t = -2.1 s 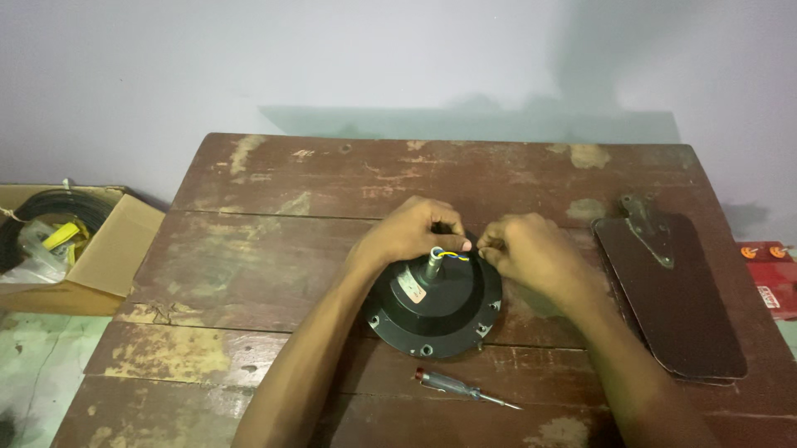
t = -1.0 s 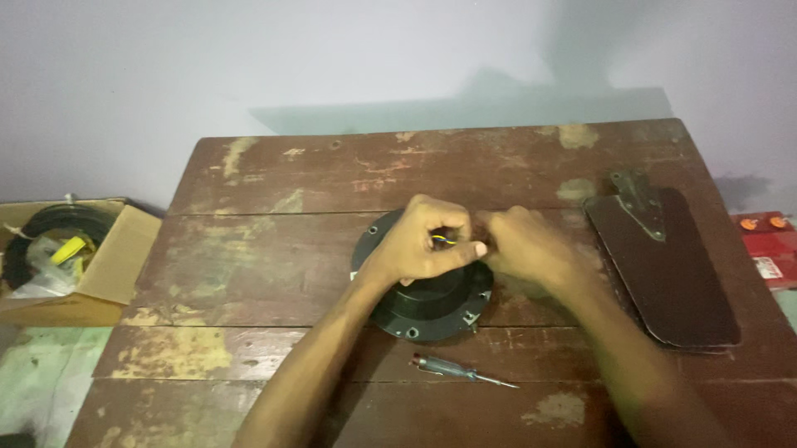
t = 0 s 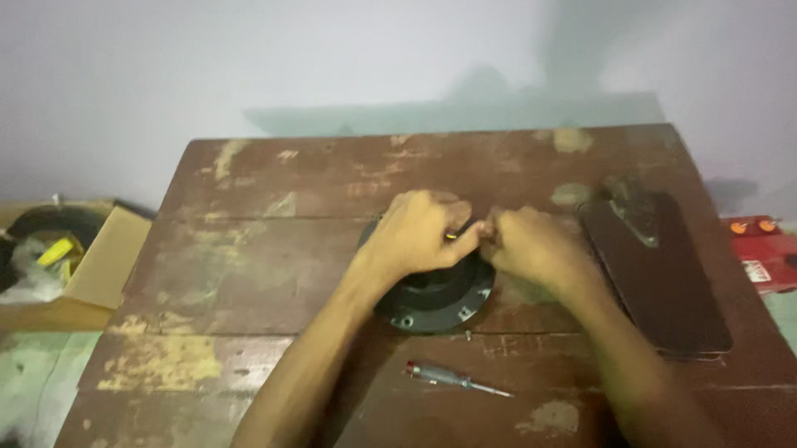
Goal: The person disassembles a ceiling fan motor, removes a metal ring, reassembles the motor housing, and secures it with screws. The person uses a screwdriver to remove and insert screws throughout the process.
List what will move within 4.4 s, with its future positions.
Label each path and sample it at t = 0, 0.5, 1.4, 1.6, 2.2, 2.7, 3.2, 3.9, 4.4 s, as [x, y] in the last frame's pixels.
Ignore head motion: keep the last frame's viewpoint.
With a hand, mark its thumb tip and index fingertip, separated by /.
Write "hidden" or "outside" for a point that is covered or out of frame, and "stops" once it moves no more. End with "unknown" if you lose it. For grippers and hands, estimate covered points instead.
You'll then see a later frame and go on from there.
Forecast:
left hand: [474, 230]/[450, 229] [471, 286]/[493, 262] [471, 288]/[476, 243] [472, 281]/[477, 246] [472, 283]/[478, 249] [472, 284]/[481, 246] [468, 289]/[480, 249] [450, 195]/[467, 187] [444, 218]/[464, 214]
right hand: [485, 245]/[497, 236] [514, 263]/[498, 249] [509, 258]/[505, 247] [503, 256]/[513, 254] [504, 258]/[503, 245] [522, 251]/[518, 248] [506, 259]/[501, 246] [498, 260]/[500, 246] [498, 262]/[501, 253]

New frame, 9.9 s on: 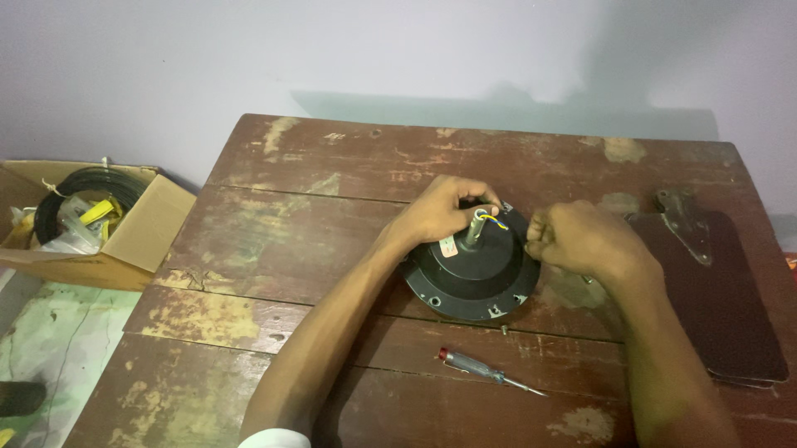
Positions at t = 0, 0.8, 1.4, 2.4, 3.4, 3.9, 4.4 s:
left hand: [494, 212]/[499, 207] [497, 206]/[466, 192] [504, 212]/[475, 193] [501, 208]/[477, 189] [508, 214]/[477, 194] [506, 212]/[478, 193] [509, 212]/[481, 199]
right hand: [536, 256]/[538, 241] [524, 254]/[527, 227] [533, 262]/[529, 230] [532, 251]/[532, 240] [534, 257]/[535, 252] [532, 263]/[528, 243] [535, 264]/[531, 244]

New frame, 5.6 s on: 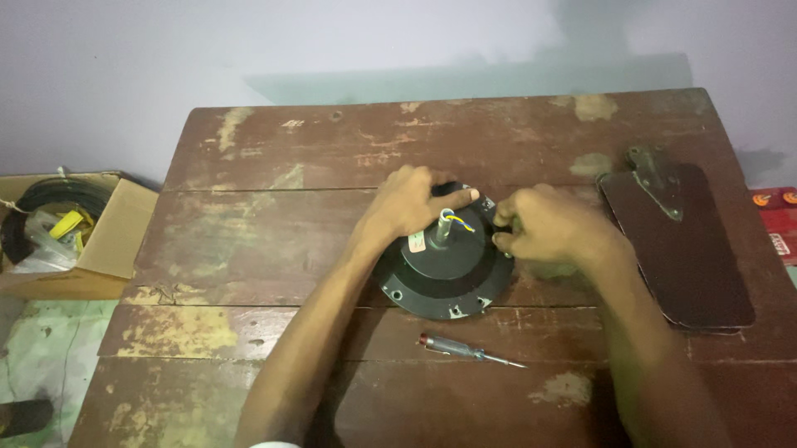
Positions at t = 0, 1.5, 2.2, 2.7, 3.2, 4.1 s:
left hand: [475, 198]/[453, 181] [473, 204]/[461, 194] stops
right hand: [504, 244]/[504, 230] [513, 264]/[521, 262] [516, 267]/[522, 261] [523, 268]/[524, 263] [514, 262]/[525, 265] [519, 264]/[513, 260]

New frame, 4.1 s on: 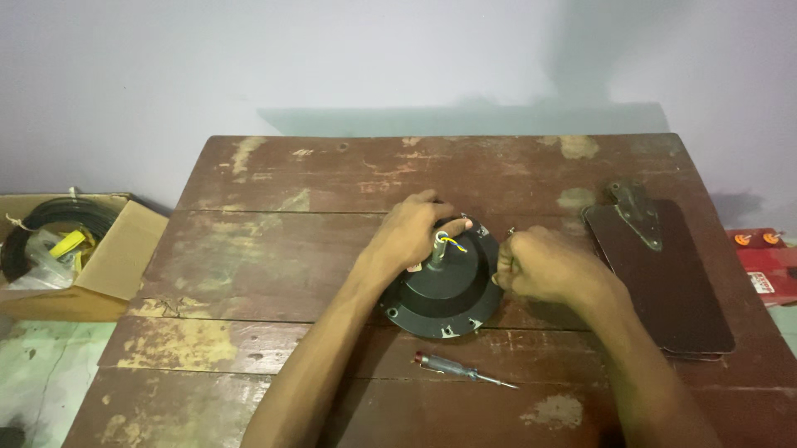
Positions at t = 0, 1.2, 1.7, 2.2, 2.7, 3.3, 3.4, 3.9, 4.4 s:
right hand: [513, 282]/[507, 279] [500, 276]/[521, 288] [508, 289]/[512, 284] [507, 287]/[519, 284] [504, 288]/[518, 284] [508, 285]/[518, 280] [511, 286]/[512, 275] [519, 282]/[509, 280] [517, 283]/[505, 277]

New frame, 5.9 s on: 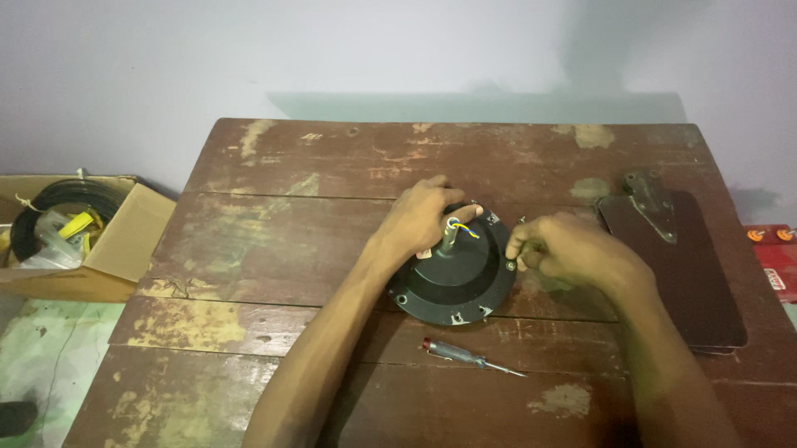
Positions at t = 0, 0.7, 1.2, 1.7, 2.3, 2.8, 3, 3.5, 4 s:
small silver screw: [511, 265] [510, 265] [509, 267] [503, 286] [510, 269] [517, 255] [521, 250] [506, 266] [506, 271]
left hand: [478, 213]/[462, 203] [476, 212]/[462, 204] [468, 215]/[454, 192] [453, 210]/[452, 201] [453, 212]/[451, 204] [451, 211]/[444, 206] [448, 211]/[434, 205] [451, 214]/[446, 199] [448, 218]/[445, 201]
right hand: [528, 264]/[515, 261] [524, 262]/[515, 253] [517, 267]/[514, 265] [509, 282]/[512, 286] [515, 297]/[521, 288] [518, 260]/[518, 256] [521, 254]/[524, 249] [504, 271]/[495, 260] [510, 275]/[507, 268]

